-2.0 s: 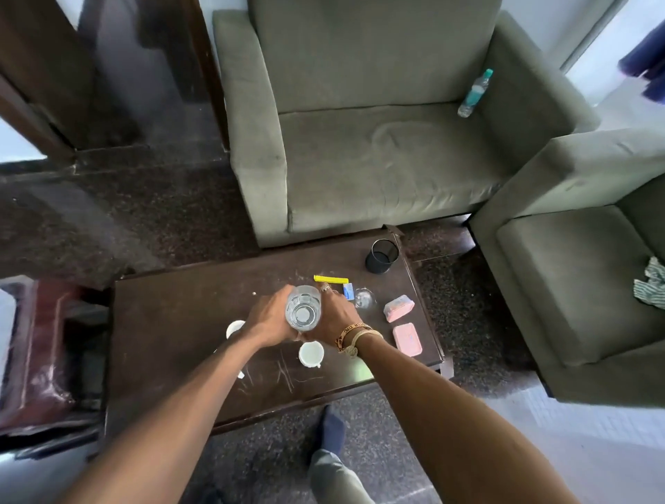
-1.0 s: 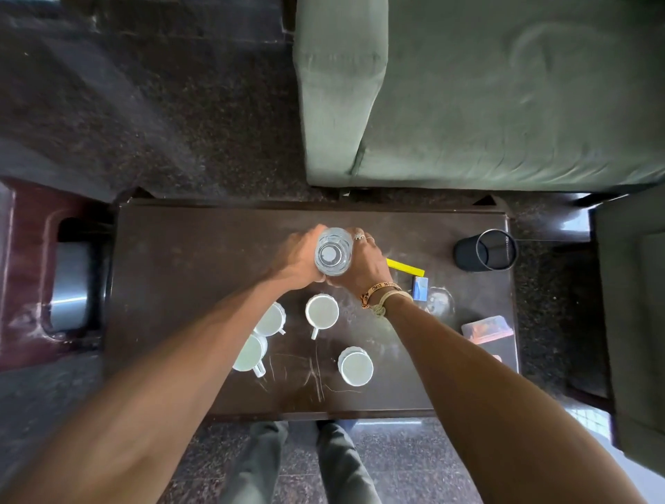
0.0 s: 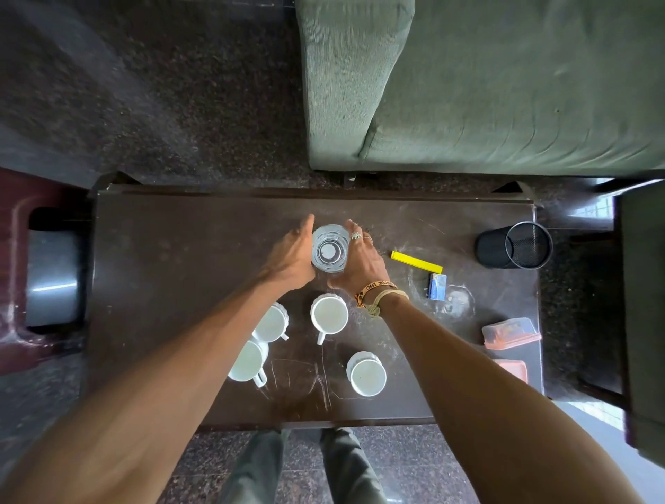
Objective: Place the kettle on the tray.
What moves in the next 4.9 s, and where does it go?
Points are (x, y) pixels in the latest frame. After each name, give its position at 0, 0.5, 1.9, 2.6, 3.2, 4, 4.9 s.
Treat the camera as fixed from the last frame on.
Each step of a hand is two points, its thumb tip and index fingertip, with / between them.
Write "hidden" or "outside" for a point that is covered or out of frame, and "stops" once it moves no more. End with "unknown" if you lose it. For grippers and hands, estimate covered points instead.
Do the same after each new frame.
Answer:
left hand: (309, 271)/(308, 213) (298, 288)/(267, 224) outside outside outside outside outside
right hand: (329, 279)/(350, 224) (364, 315)/(399, 215) outside outside outside outside outside

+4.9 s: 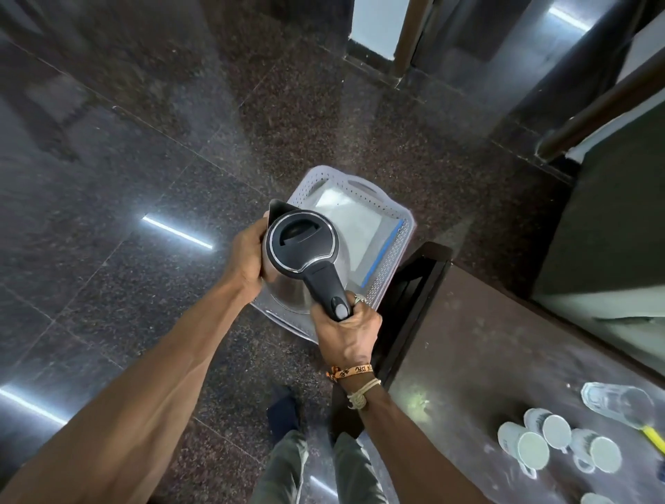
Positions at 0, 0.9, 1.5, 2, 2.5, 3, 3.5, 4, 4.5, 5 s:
steel kettle with black lid and handle: (303, 258) outside outside outside outside outside outside outside outside outside
left hand: (276, 216)/(295, 228) outside outside outside outside outside outside outside outside outside
right hand: (316, 305)/(332, 322) outside outside outside outside outside outside outside outside outside

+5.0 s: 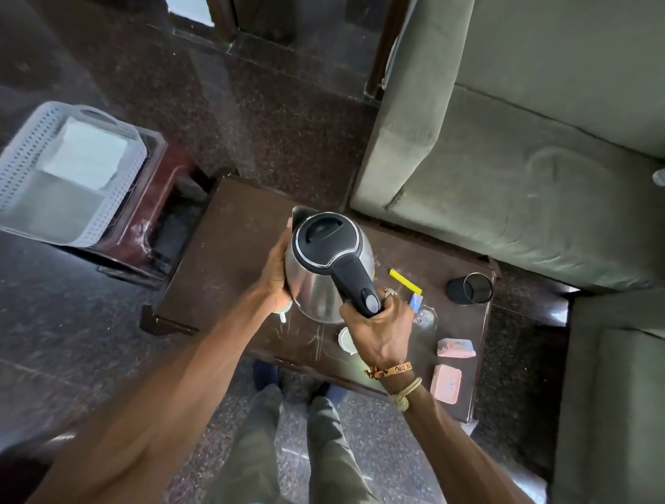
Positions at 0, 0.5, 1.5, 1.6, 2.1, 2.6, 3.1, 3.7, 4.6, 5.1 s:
steel kettle with black lid and handle: (329, 264) (315, 289) (312, 302) (312, 298) (351, 292) (382, 287) (382, 288) (382, 290) (383, 297) (383, 298)
left hand: (298, 220)/(328, 239) (295, 247)/(312, 264) (307, 261)/(313, 276) (302, 257)/(312, 275) (337, 251)/(352, 271) (356, 250)/(380, 272) (351, 255)/(380, 277) (351, 261)/(384, 292) (350, 266)/(375, 308) (349, 267)/(374, 307)
right hand: (346, 303)/(368, 320) (307, 324)/(342, 304) (331, 291)/(318, 314) (332, 287)/(317, 305) (382, 290)/(366, 296) (413, 272)/(403, 290) (404, 248)/(400, 268) (398, 245)/(396, 271) (395, 240)/(394, 273) (394, 238)/(389, 270)

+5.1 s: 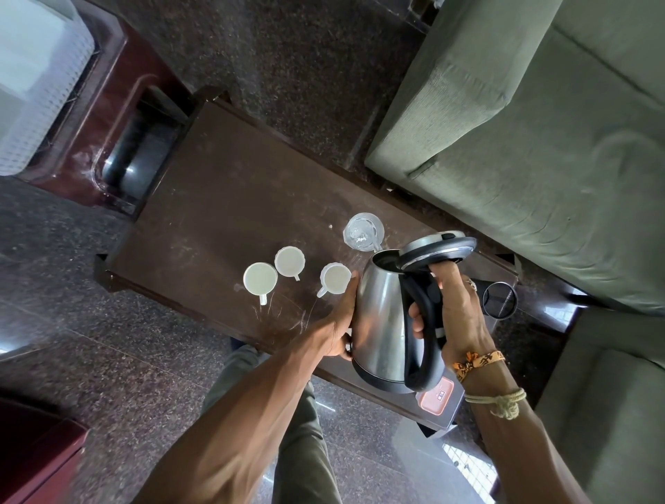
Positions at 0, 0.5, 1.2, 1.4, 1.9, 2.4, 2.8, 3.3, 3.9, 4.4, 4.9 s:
steel kettle with black lid and handle: (393, 322) (393, 324) (393, 325) (393, 325) (390, 317) (391, 306) (391, 291) (392, 274) (426, 282) (308, 311) outside
left hand: (355, 266)/(375, 315) (360, 272)/(379, 315) (357, 270)/(375, 321) (356, 271)/(374, 321) (356, 264)/(374, 312) (360, 249)/(375, 296) (364, 241)/(376, 274) (368, 230)/(374, 254) (389, 222)/(394, 249) (234, 196)/(298, 222) unknown
right hand: (431, 261)/(410, 294) (430, 260)/(411, 296) (431, 259)/(412, 298) (430, 261)/(412, 301) (440, 265)/(417, 291) (446, 264)/(414, 288) (453, 259)/(416, 277) (473, 252)/(420, 270) (494, 315)/(493, 303) (312, 388)/(417, 344) outside

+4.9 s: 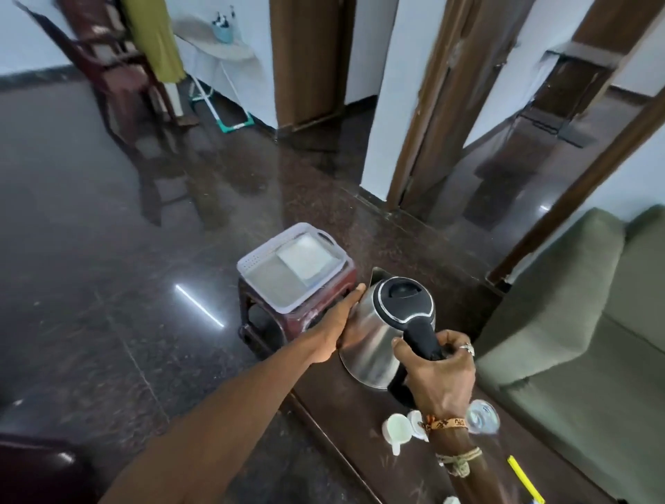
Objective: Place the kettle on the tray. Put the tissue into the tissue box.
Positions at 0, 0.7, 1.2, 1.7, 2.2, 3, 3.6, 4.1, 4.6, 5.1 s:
steel kettle with black lid and handle: (388, 329) (303, 289) (287, 260) (270, 245) (270, 254) (274, 260) stops
left hand: (373, 285)/(380, 302) (278, 259)/(282, 276) (262, 236)/(268, 248) (247, 223)/(253, 232) (247, 234)/(254, 241) (254, 239)/(260, 241) (238, 215)/(242, 227) (268, 186)/(271, 201) (311, 213)/(310, 215) (309, 235)/(306, 225)
right hand: (396, 339)/(431, 342) (303, 289)/(331, 285) (283, 253)/(308, 249) (263, 238)/(280, 231) (264, 248)/(281, 243) (269, 256)/(287, 252) (290, 243)/(306, 249) (307, 224)/(317, 237) (330, 219)/(335, 225) (324, 239)/(334, 251)

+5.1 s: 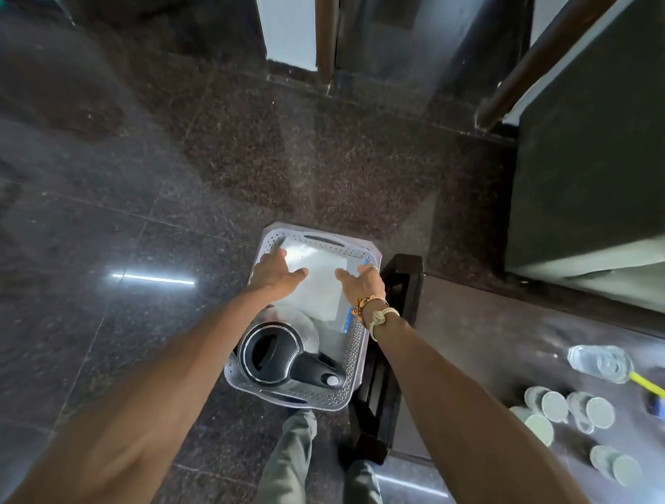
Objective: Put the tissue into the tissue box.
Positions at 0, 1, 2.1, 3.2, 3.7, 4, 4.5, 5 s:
blue-edged zip bag of white tissues: (318, 284) (313, 283) (477, 307) outside outside outside (586, 453) (516, 396)
left hand: (307, 268)/(283, 242) (291, 263)/(276, 268) (394, 287)/(422, 271) (562, 378)/(607, 352) (558, 379)/(582, 356) (566, 388)/(555, 357) (506, 375)/(533, 391) (519, 386)/(530, 388)
right hand: (340, 268)/(358, 270) (345, 277)/(340, 279) outside outside outside outside outside/(613, 421) (572, 373)/(548, 360)

